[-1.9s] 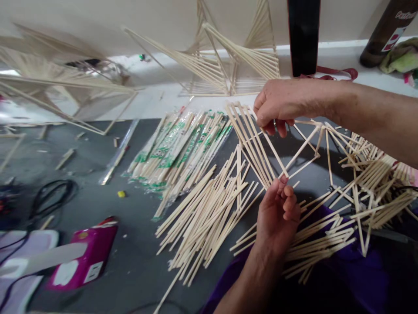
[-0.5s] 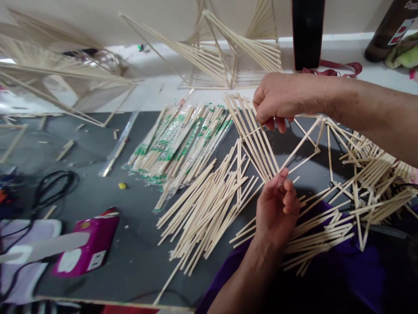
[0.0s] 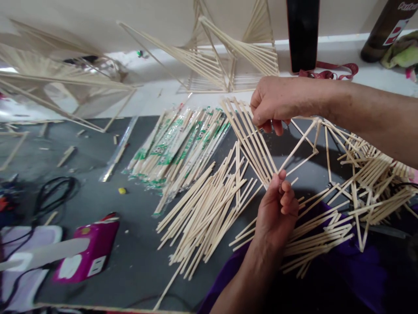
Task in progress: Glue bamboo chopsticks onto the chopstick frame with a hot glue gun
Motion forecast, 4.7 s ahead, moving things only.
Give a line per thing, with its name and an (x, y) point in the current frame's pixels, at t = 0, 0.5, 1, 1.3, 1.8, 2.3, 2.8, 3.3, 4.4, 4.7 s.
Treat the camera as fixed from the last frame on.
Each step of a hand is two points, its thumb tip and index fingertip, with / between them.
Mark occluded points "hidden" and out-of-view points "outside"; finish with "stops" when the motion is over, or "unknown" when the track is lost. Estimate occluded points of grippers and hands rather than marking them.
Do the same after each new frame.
right hand: (261, 126)/(264, 130) (248, 95)/(247, 102) (247, 104)/(251, 113) (249, 104)/(252, 113) (249, 104)/(254, 113) (250, 104)/(251, 114) (248, 99)/(253, 112) (248, 106)/(254, 114) stops

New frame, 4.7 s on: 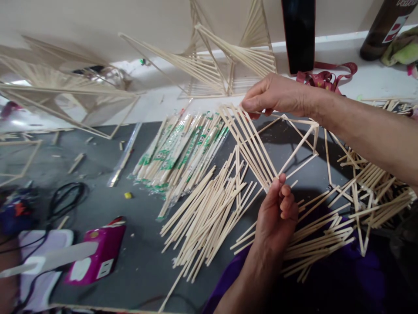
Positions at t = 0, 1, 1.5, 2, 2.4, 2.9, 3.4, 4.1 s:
right hand: (244, 108)/(251, 120) (246, 107)/(251, 116) (245, 115)/(240, 116) (244, 115)/(243, 118) (245, 113)/(241, 113) unknown

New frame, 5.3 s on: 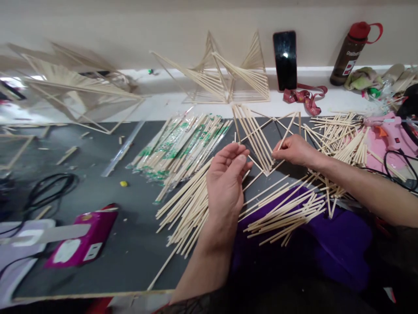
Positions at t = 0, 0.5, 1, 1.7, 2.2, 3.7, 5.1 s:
pink hot glue gun: (390, 127) (390, 127) (390, 127) (390, 127) (390, 127) (321, 154) hidden
left hand: (246, 154)/(239, 148) (270, 146)/(264, 139) (283, 145)/(277, 145) (281, 146)/(276, 149) stops
right hand: (272, 156)/(274, 159) (279, 154)/(280, 157) (278, 154)/(280, 158) (314, 168)/(310, 173) (392, 146)/(389, 147) (318, 170)/(319, 177) unknown

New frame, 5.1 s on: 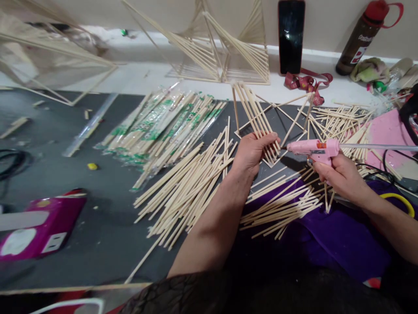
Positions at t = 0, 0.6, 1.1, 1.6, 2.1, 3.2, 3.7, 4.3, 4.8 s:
pink hot glue gun: hidden (318, 149) (318, 150) (319, 148) (319, 150) (401, 120) (393, 123) stops

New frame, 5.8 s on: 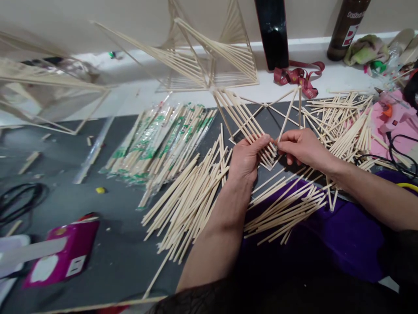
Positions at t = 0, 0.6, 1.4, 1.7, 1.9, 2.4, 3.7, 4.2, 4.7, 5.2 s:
chopstick frame with slats: (259, 126) (259, 126) (260, 127) (260, 129) (256, 133) stops
right hand: (278, 147)/(279, 154) (274, 142)/(279, 154) (277, 150)/(277, 157) (277, 153)/(284, 163) (273, 119)/(273, 133) (249, 102)/(253, 103) (244, 105)/(248, 103) (244, 107)/(251, 114) (245, 101)/(250, 108) (245, 96)/(249, 103)

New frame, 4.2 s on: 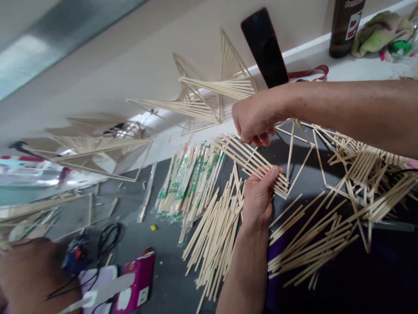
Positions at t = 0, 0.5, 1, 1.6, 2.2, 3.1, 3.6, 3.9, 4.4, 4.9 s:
pink hot glue gun: outside outside outside outside outside (411, 37) outside (263, 48) (247, 76) (246, 86)
left hand: (282, 167)/(279, 170) (282, 167)/(278, 167) (281, 167)/(277, 167) (269, 178)/(266, 167) (254, 194)/(242, 181) (239, 198)/(237, 196) (218, 162)/(195, 141) (227, 155)/(210, 135) (227, 150)/(218, 139) (227, 148)/(221, 140)
right hand: (250, 140)/(257, 147) (248, 136)/(255, 142) (248, 132)/(253, 137) (319, 17)/(310, 35) outside unknown

